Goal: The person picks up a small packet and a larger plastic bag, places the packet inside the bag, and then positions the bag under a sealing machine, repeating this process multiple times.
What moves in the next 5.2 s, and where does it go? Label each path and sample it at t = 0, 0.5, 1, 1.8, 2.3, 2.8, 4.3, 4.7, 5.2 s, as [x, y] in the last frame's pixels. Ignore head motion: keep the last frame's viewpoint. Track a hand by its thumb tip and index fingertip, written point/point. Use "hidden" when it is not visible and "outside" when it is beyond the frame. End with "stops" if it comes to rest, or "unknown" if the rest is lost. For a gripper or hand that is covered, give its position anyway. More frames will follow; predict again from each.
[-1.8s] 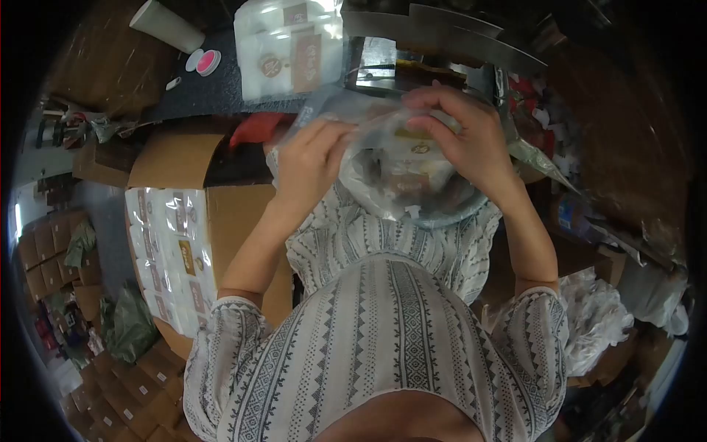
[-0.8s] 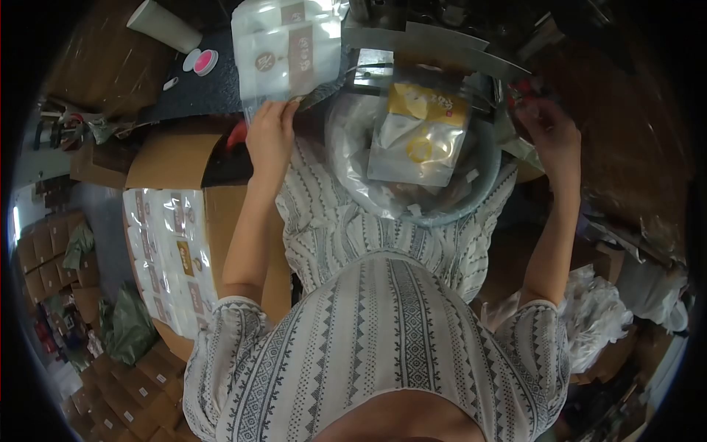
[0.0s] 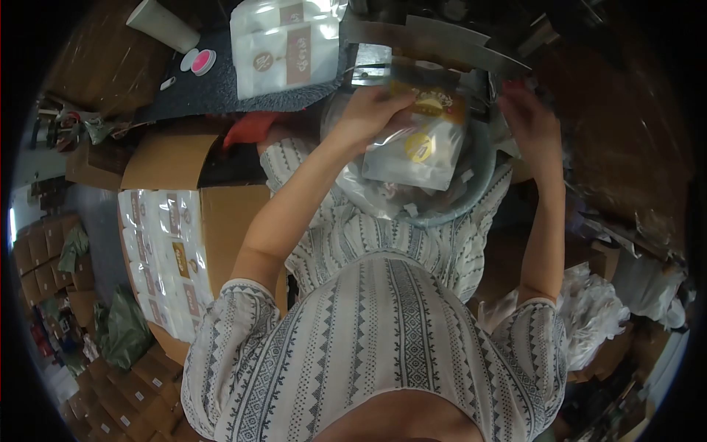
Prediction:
clear pouch with gold label: [287, 57] [286, 87] [369, 116] [422, 131] [422, 131] hidden hidden hidden hidden
clear pouch with gold label: hidden hidden [291, 54] [287, 58] [351, 113] [403, 126] [419, 144] stops
clear pouch with gold label: hidden hidden hidden hidden [288, 57] [288, 57] [288, 57] [289, 57] [290, 86]
white plastic spout: hidden hidden [436, 119] [434, 92] [432, 75] hidden hidden hidden hidden
white plastic spout: hidden hidden hidden hidden [419, 109] [464, 114] [416, 101] hidden hidden
left hand: [414, 92]/[412, 107] [327, 111]/[315, 86] [355, 133]/[357, 125] [331, 87]/[312, 69] [330, 126]/[329, 120] [388, 136]/[383, 131] [304, 70]/[295, 57] [314, 78]/[301, 55] [299, 109]/[300, 84]
right hand: [500, 105]/[502, 90] [507, 89]/[511, 77] [445, 122]/[445, 99] [524, 119]/[527, 111] [426, 116]/[424, 95] [470, 123]/[469, 103] [407, 201]/[405, 187] [560, 152]/[564, 155] [526, 130]/[528, 121]

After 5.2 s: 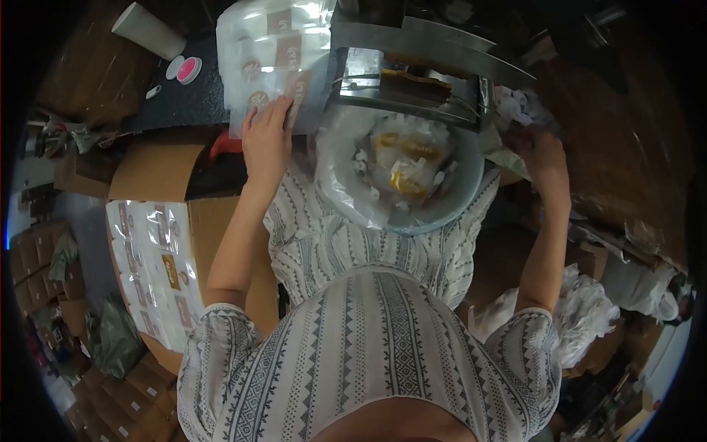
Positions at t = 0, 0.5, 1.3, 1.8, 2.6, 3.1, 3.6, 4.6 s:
clear pouch with gold label: [276, 97] [322, 122] [402, 145] [403, 141] hidden hidden hidden hidden
clear pouch with gold label: hidden [274, 68] [274, 68] [296, 117] [404, 146] [406, 142] [406, 142] hidden
clear pouch with gold label: hidden hidden hidden [275, 68] [275, 68] [282, 99] [391, 141] [406, 141]
left hand: [286, 121]/[287, 95] [316, 141]/[318, 132] [392, 104]/[393, 110] [291, 129]/[287, 128] [395, 101]/[397, 111] [285, 125]/[283, 120] [383, 157]/[381, 150] [311, 86]/[290, 71]
right hand: [516, 139]/[519, 130] [474, 131]/[483, 120] [507, 123]/[505, 111] [480, 120]/[486, 106] [517, 127]/[521, 116] [514, 118]/[517, 106] [426, 131]/[427, 115] [503, 111]/[500, 97]

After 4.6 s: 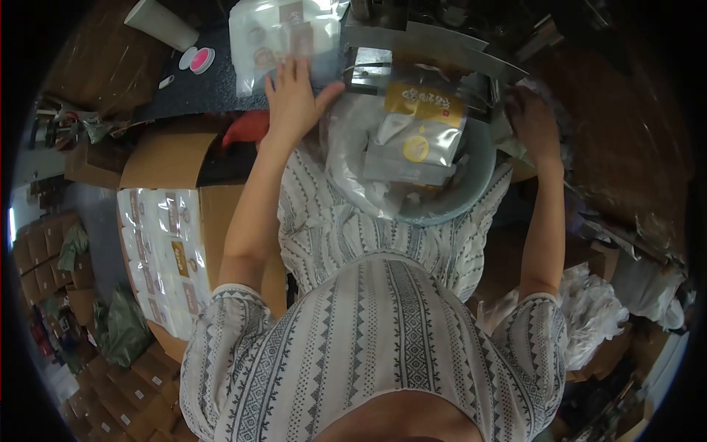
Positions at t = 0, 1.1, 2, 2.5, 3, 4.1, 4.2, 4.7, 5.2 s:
clear pouch with gold label: [287, 57] [414, 128] [403, 177] hidden hidden hidden hidden hidden hidden
clear pouch with gold label: hidden [285, 57] [407, 147] [416, 151] [416, 151] [416, 151] [416, 151] [416, 151] hidden
stack of clear pouches: [284, 20] [284, 20] [284, 20] [284, 28] [286, 46] [287, 53] stops
clear pouch with gold label: hidden hidden hidden hidden hidden [337, 111] [342, 112] [357, 119] [401, 128]
white plastic spout: hidden hidden hidden hidden hidden [517, 104] [517, 104] [456, 108] [442, 116]
left hand: [323, 75]/[302, 59] [379, 72]/[375, 70] [399, 133]/[395, 129] [328, 30]/[331, 42] [312, 61]/[289, 36] [334, 126]/[334, 119] [338, 127]/[339, 120] [354, 129]/[355, 121] [389, 145]/[390, 136]
right hand: [513, 101]/[511, 87] [517, 104]/[514, 85] [444, 111]/[439, 88] [551, 144]/[558, 134] [523, 121]/[530, 114] [521, 127]/[517, 109] [514, 122]/[516, 95] [453, 123]/[457, 90] [441, 135]/[435, 106]

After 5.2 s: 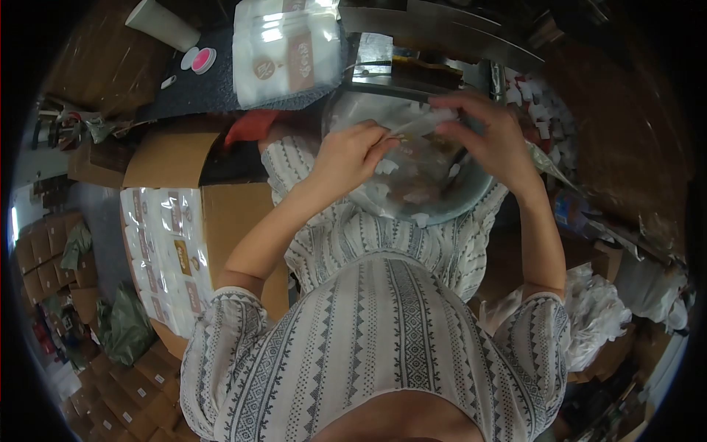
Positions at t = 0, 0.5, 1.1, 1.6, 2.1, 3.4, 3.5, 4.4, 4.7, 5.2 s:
clear pouch with gold label: [400, 126] [416, 133] [416, 136] hidden hidden hidden hidden hidden hidden hidden
clear pouch with gold label: [288, 65] [288, 65] [337, 108] [415, 136] [418, 127] hidden hidden hidden hidden hidden
clear pouch with gold label: hidden hidden [287, 62] [287, 62] [292, 91] [417, 127] [417, 127] hidden hidden hidden
clear pouch with gold label: hidden hidden hidden hidden hidden [288, 87] [288, 85] [413, 138] [416, 132] [418, 133]
clear pouch with gold label: hidden hidden hidden hidden hidden hidden hidden [285, 61] [285, 61] [314, 103]
left hand: [389, 143]/[390, 135] [401, 88]/[400, 93] [327, 122]/[327, 111] [417, 87]/[419, 98] [314, 108]/[304, 89] [317, 107]/[307, 85] [299, 111]/[295, 99] [414, 109]/[408, 108] [400, 91]/[387, 87] [308, 118]/[307, 112]
right hand: [441, 133]/[435, 105] [516, 100]/[518, 85] [435, 107]/[427, 89] [498, 110]/[502, 91] [528, 114]/[530, 105] [522, 118]/[519, 107] [525, 117]/[526, 103] [472, 101]/[478, 65] [536, 128]/[541, 121] [463, 111]/[461, 91]

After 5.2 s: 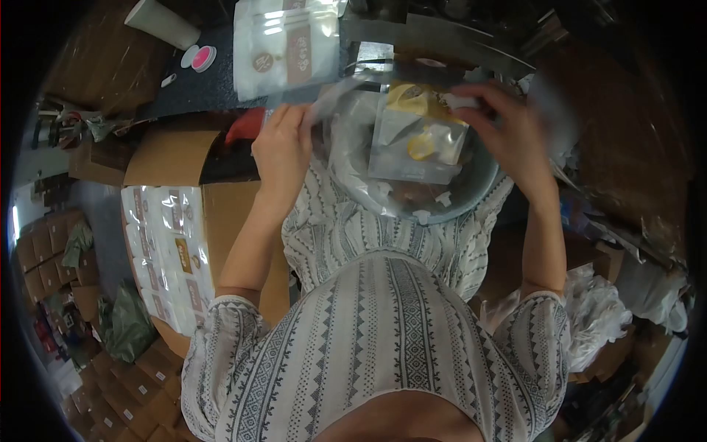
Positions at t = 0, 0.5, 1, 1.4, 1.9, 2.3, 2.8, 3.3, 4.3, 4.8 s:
clear pouch with gold label: [315, 102] [417, 138] [420, 124] [420, 124] [420, 124] [420, 124] hidden hidden hidden hidden
clear pouch with gold label: [287, 59] [287, 59] [288, 63] [307, 93] [340, 105] [360, 108] [375, 114] [416, 133] hidden hidden
clear pouch with gold label: hidden hidden hidden hidden [287, 58] [287, 58] [287, 58] [287, 58] [378, 116] [416, 130]
white plastic spout: [460, 102] [434, 69] [433, 65] [433, 62] hidden hidden hidden hidden hidden hidden
white plastic spout: hidden hidden hidden hidden hidden [460, 98] [443, 96] [439, 94] [431, 90] hidden
left hand: [308, 116]/[308, 110] [417, 113]/[416, 117] [331, 97]/[308, 67] [300, 107]/[297, 104] [330, 118]/[331, 113] [353, 120]/[350, 118] [361, 124]/[356, 121] [421, 94]/[422, 102] [361, 127]/[365, 119] [415, 84]/[418, 95]
right hand: [465, 111]/[464, 90] [468, 101]/[476, 73] [530, 123]/[534, 116] [527, 122]/[524, 114] [522, 118]/[524, 103] [457, 111]/[463, 101] [446, 100]/[441, 84] [491, 98]/[491, 86] [467, 122]/[471, 101] [495, 111]/[499, 94]

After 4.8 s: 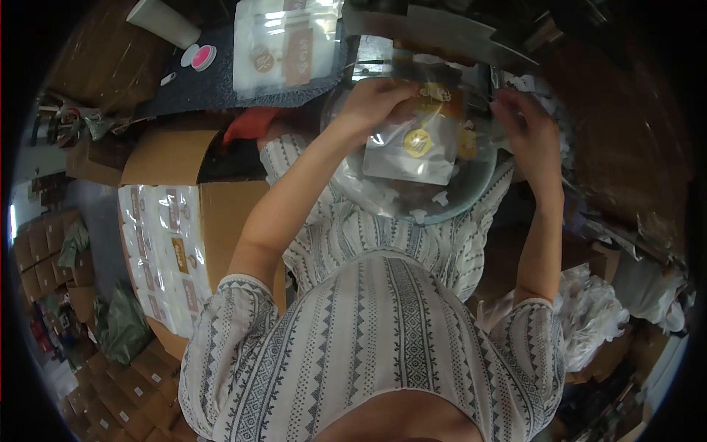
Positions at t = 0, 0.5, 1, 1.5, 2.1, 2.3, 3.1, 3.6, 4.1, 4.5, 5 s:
clear pouch with gold label: [286, 55] [288, 88] [376, 117] [414, 132] [418, 125] hidden hidden hidden hidden hidden hidden
clear pouch with gold label: hidden hidden [284, 52] [284, 52] [311, 106] [353, 113] [415, 126] [415, 126] hidden hidden hidden
clear pouch with gold label: hidden hidden hidden hidden [288, 51] [288, 51] [287, 52] [332, 107] [412, 134] [414, 122] [414, 122]
clear pouch with gold label: hidden hidden hidden hidden hidden hidden hidden [285, 50] [285, 50] [290, 50] [304, 96]
white plastic spout: hidden hidden [421, 110] [425, 87] [429, 63] hidden hidden hidden hidden hidden hidden
white plastic spout: hidden hidden hidden hidden [496, 106] [431, 106] [428, 78] [426, 62] hidden hidden hidden
white plastic spout: hidden hidden hidden hidden hidden hidden hidden [454, 100] [444, 89] [436, 82] [426, 74]
left hand: [413, 85]/[416, 95] [302, 106]/[297, 94] [369, 137]/[369, 131] [406, 89]/[401, 97] [305, 117]/[305, 110] [329, 123]/[335, 114] [327, 67]/[304, 46] [326, 118]/[323, 113] [413, 88]/[413, 100] [327, 89]/[313, 66] [304, 110]/[301, 106]
right hand: [491, 111]/[495, 94] [534, 117]/[539, 113] [419, 122]/[422, 93] [538, 126]/[549, 124] [493, 117]/[490, 99] [438, 110]/[430, 87] [525, 109]/[523, 99] [440, 107]/[459, 93] [488, 103]/[494, 90] [518, 99]/[515, 86] [510, 110]/[514, 95]

